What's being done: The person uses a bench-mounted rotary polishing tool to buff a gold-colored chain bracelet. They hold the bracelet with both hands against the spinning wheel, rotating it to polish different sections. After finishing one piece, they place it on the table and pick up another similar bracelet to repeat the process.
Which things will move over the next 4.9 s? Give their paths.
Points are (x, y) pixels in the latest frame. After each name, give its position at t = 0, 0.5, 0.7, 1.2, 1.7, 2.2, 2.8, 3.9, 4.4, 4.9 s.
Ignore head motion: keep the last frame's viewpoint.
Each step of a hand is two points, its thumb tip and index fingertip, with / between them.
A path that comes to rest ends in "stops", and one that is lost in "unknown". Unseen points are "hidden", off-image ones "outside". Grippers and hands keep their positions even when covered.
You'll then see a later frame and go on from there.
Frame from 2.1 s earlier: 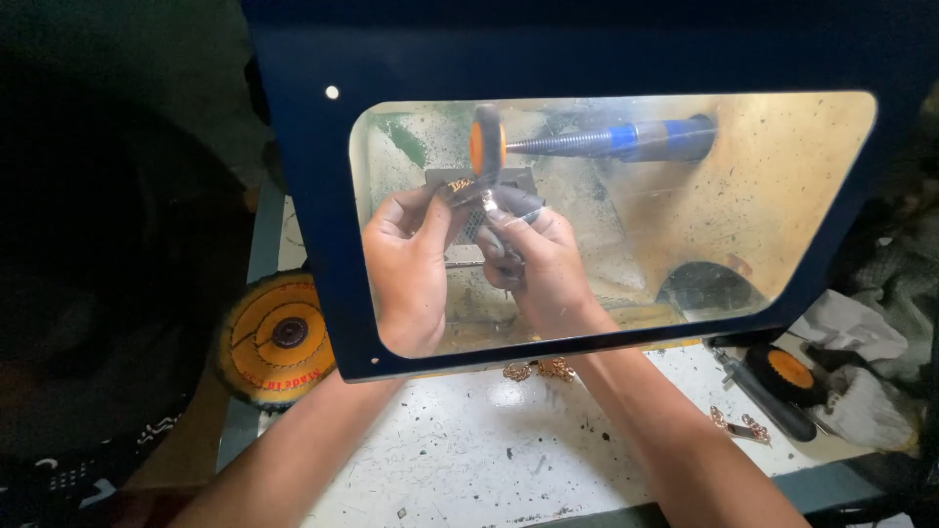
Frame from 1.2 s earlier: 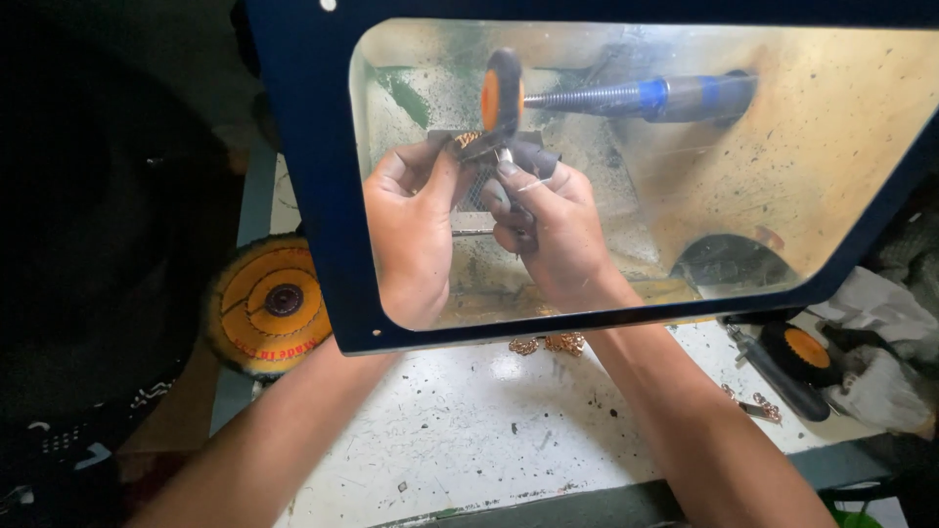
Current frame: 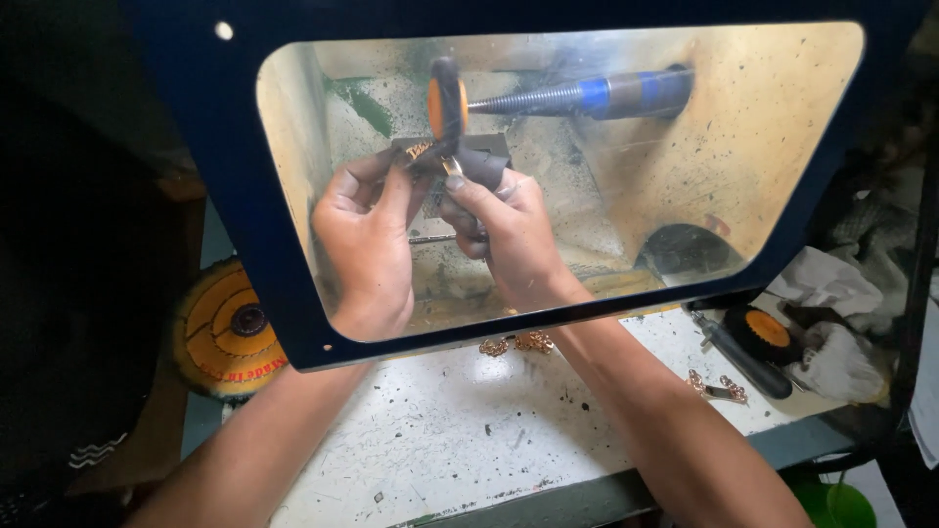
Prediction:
gold chain bracelet: (449, 166) (475, 177) (474, 171) (465, 170) (482, 187) (492, 204) (503, 195) (431, 190) (426, 190) (420, 188)
green polishing compound bar: hidden hidden hidden hidden hidden hidden hidden (487, 234) (493, 229) (452, 200)
left hand: (416, 151)/(409, 150) (443, 158)/(434, 151) (445, 155)/(435, 146) (432, 148)/(423, 143) (419, 168)/(417, 151) (415, 171)/(420, 169) (491, 230)/(485, 215) (410, 190)/(411, 176) (398, 189)/(403, 174) (394, 190)/(397, 170)
right hand: (443, 175)/(445, 200) (483, 194)/(498, 227) (481, 190)/(492, 221) (467, 194)/(463, 206) (495, 208)/(464, 187) (491, 178)/(458, 162) (513, 162)/(496, 129) (501, 220)/(505, 213) (504, 252)/(510, 235) (428, 174)/(454, 132)

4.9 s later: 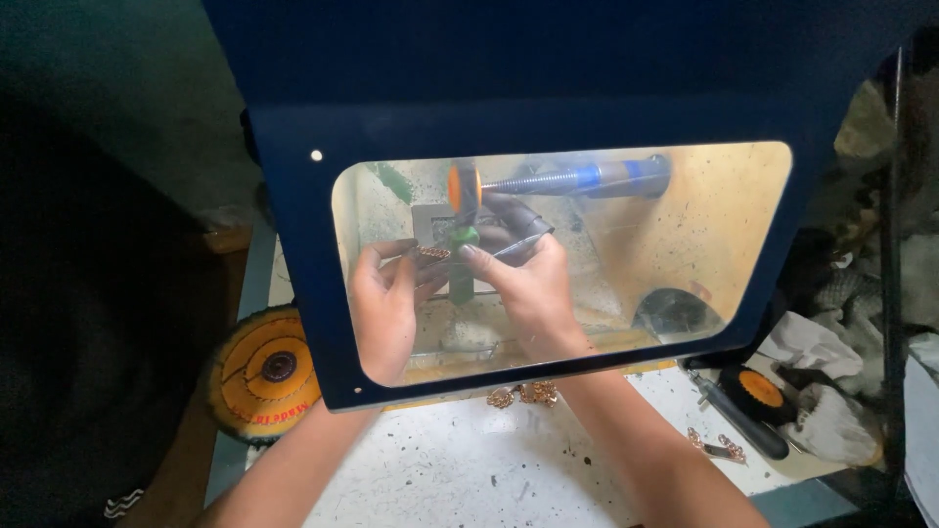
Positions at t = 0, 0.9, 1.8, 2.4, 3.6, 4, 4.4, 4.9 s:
gold chain bracelet: (434, 252) (441, 253) (459, 253) (471, 256) (466, 252) (465, 235) stops
green polishing compound bar: (462, 264) (493, 285) (489, 296) (489, 296) hidden hidden hidden hidden
left hand: (412, 254)/(415, 236) (416, 253)/(419, 241) (434, 249)/(435, 238) (430, 237)/(440, 243) (459, 235)/(452, 217) (464, 222)/(459, 210) (457, 229)/(448, 209) (455, 229)/(446, 212)
right hand: (443, 243)/(466, 208) (500, 294)/(504, 280) (471, 259)/(458, 267) (484, 256)/(473, 267) (458, 261)/(466, 283) (463, 237)/(451, 256) (458, 231)/(449, 260) (458, 233)/(460, 270)

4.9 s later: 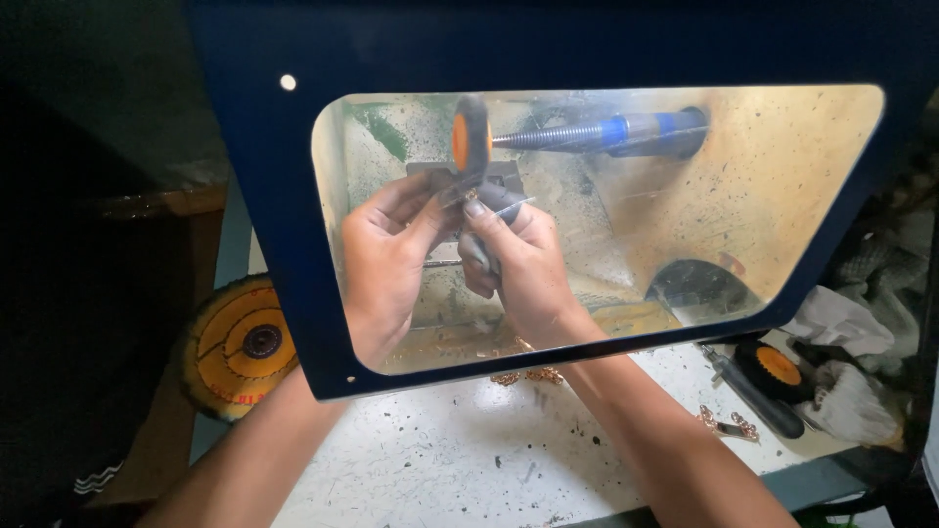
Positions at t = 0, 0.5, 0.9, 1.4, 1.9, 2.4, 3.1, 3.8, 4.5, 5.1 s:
right hand: (466, 194)/(468, 238) (462, 192)/(447, 229) (461, 218)/(443, 215) (466, 213)/(443, 220) (466, 211)/(447, 214) (468, 201)/(456, 230) (468, 194)/(481, 235) (464, 199)/(478, 239) (467, 202)/(463, 233) (466, 219)/(481, 249)

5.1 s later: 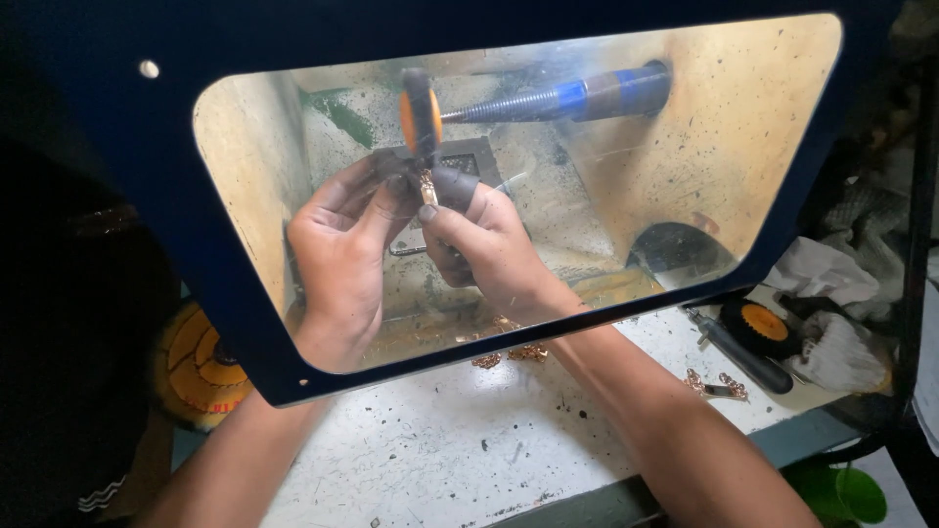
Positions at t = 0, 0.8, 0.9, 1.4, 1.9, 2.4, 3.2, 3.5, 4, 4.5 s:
gold chain bracelet: (428, 191) (426, 197) (421, 189) (425, 179) (427, 197) (430, 205) (437, 230) (441, 232) (445, 220) (447, 217)
left hand: (407, 174)/(390, 150) (404, 174)/(387, 151) (401, 166)/(385, 148) (405, 169)/(387, 150) (405, 175)/(386, 151) (404, 175)/(386, 151) (418, 184)/(419, 172) (422, 201)/(407, 172) (414, 188)/(400, 161) (414, 194)/(394, 161)
right hand: (413, 203)/(432, 233) (409, 213)/(414, 218) (406, 203)/(409, 209) (409, 183)/(433, 217) (419, 215)/(420, 213) (425, 236)/(395, 183) (451, 254)/(404, 234) (457, 261)/(403, 234) (462, 244)/(437, 246) (463, 240)/(466, 251)

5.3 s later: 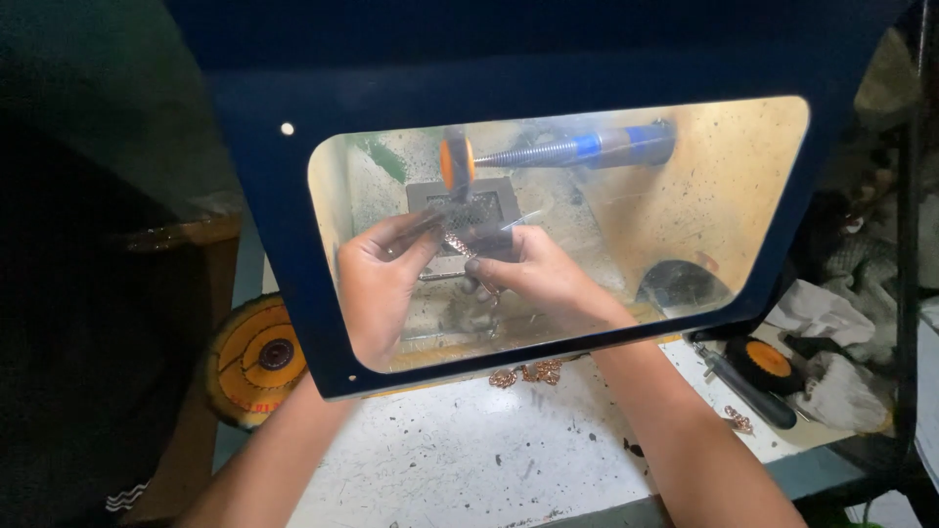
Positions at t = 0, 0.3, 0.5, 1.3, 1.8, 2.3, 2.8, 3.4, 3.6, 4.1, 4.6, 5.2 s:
gold chain bracelet: (461, 248) (458, 250) (452, 257) (444, 254) (439, 253) (440, 257) (454, 248) (455, 241) (454, 239) (456, 205) stops
left hand: (450, 228)/(443, 204) (448, 219)/(441, 203) (445, 220)/(440, 202) (439, 222)/(431, 207) (434, 225)/(430, 207) (437, 224)/(431, 207) (446, 238)/(447, 213) (456, 240)/(459, 220) (451, 240)/(463, 224) (454, 208)/(449, 191) stops
right hand: (459, 275)/(448, 267) (456, 279)/(446, 267) (458, 277)/(450, 253) (463, 250)/(478, 227) (459, 230)/(485, 165) (478, 241)/(488, 212) (449, 229)/(431, 225) (450, 247)/(449, 262) (452, 251)/(456, 270) (452, 201)/(454, 235) (455, 208)/(447, 226) (452, 214)/(443, 226)

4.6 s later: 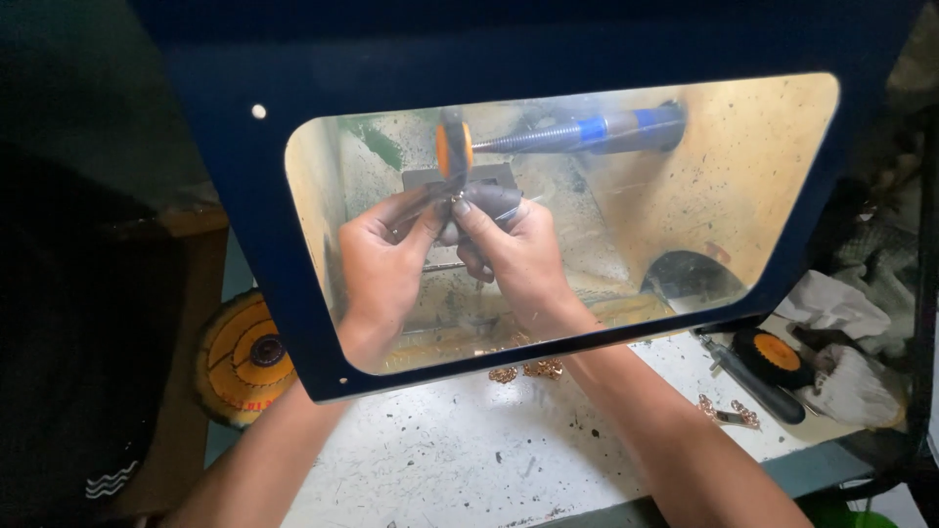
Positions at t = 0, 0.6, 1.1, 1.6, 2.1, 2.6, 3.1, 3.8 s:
right hand: (452, 199)/(444, 218) (449, 205)/(439, 218) (449, 202)/(438, 219) (451, 229)/(437, 219) (454, 220)/(448, 213) (452, 210)/(436, 212) (454, 216)/(439, 209) (448, 211)/(435, 210)

